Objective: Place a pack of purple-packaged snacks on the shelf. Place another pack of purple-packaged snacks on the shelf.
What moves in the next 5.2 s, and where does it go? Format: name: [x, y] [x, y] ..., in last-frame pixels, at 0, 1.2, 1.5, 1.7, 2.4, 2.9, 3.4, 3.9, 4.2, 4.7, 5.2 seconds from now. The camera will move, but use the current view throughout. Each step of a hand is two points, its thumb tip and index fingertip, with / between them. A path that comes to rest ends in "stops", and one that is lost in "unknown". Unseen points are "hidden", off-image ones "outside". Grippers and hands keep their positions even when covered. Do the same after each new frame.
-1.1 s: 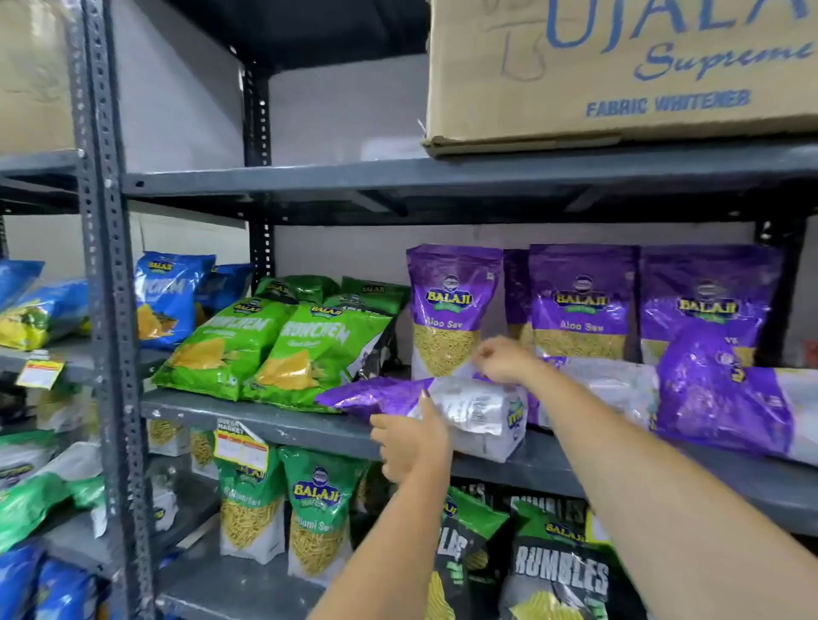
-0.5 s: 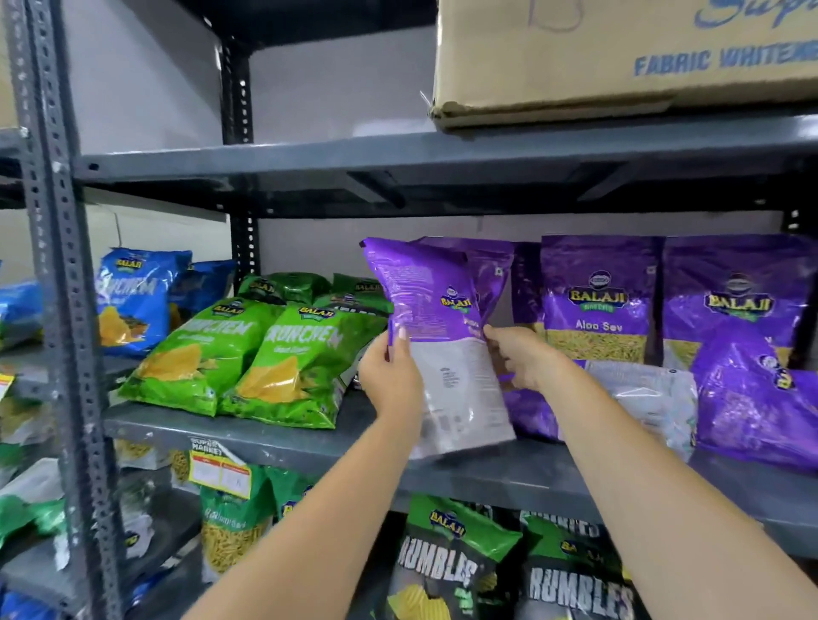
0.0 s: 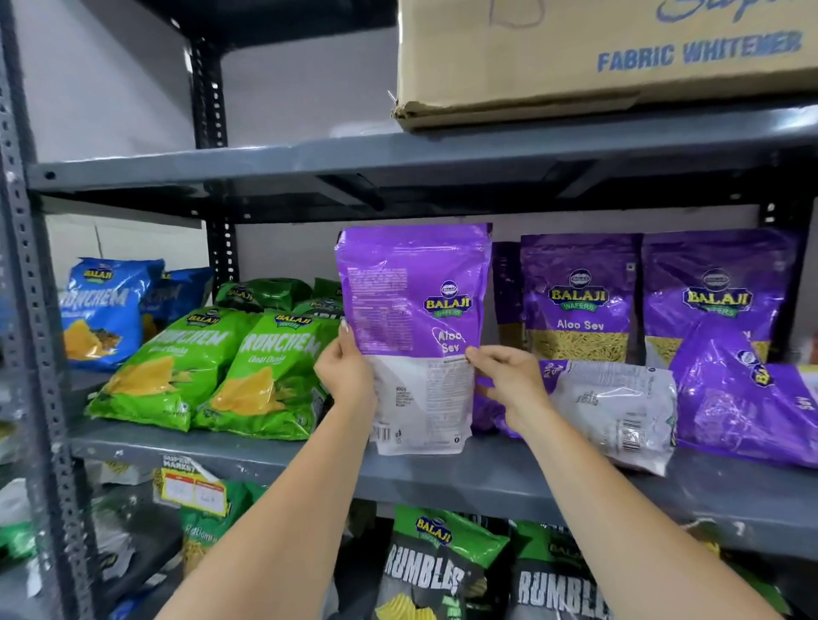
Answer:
purple Aloo Sev snack pouch: [415, 340] [391, 338] stops
purple Aloo Sev snack pouch: [582, 407] [582, 407] [582, 407] [582, 407] [571, 370] [586, 345] [588, 344] [593, 348] [566, 341] stops
purple Aloo Sev snack pouch: [760, 399] [760, 399] [760, 399] [760, 399] [760, 399] [760, 399] [760, 399] [760, 399] [760, 399] [760, 399] [817, 406]
left hand: [344, 322]/[363, 349] [366, 391]/[370, 366] [366, 383]/[370, 357] [342, 373]/[309, 358] [547, 379]/[544, 391] [530, 347]/[549, 362] [533, 339]/[526, 351] [647, 387]/[572, 349] [544, 371]/[524, 348] [508, 359]/[513, 356] [665, 472]/[659, 439]
right hand: [465, 352]/[466, 354] [424, 363]/[418, 352] [427, 366]/[424, 354] [495, 317]/[499, 330] [584, 323]/[593, 337] [641, 340]/[628, 339] [660, 335]/[634, 341] [620, 361]/[615, 352] [609, 366]/[608, 346] [595, 373]/[596, 362] [766, 338]/[781, 338]

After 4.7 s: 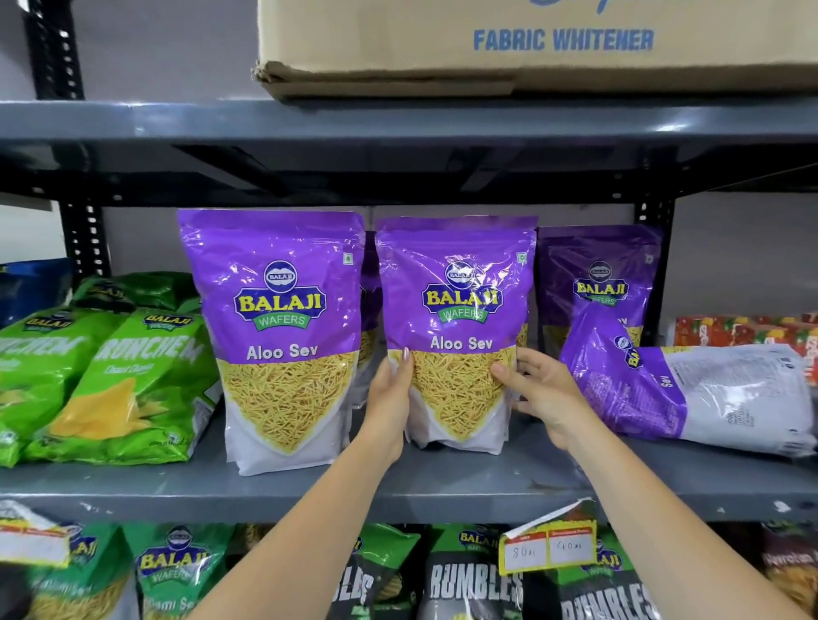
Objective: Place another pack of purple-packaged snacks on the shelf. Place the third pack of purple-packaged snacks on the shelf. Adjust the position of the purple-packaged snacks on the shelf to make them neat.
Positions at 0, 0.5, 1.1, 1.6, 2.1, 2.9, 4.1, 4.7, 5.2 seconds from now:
purple Aloo Sev snack pouch: [456, 335] [458, 331] [458, 331] [458, 331] [458, 331] [458, 331] [458, 331] [474, 331] [494, 330]
purple Aloo Sev snack pouch: [684, 390] [675, 382] [675, 336] [667, 334] [663, 331] [659, 344] [652, 331] stops
left hand: [411, 355]/[417, 351] [549, 458]/[542, 427] [665, 376]/[631, 394] [602, 337]/[615, 368] [588, 335]/[601, 361] [691, 375]/[576, 347] [586, 386]/[571, 349] [474, 379]/[429, 359] [481, 379]/[431, 350]
right hand: [492, 365]/[493, 353] [636, 323]/[648, 323] [707, 309]/[692, 319] [723, 324]/[702, 320] [726, 269]/[711, 283] [680, 362]/[664, 360] [769, 354]/[772, 341] [474, 410]/[517, 341] [502, 388]/[566, 332]

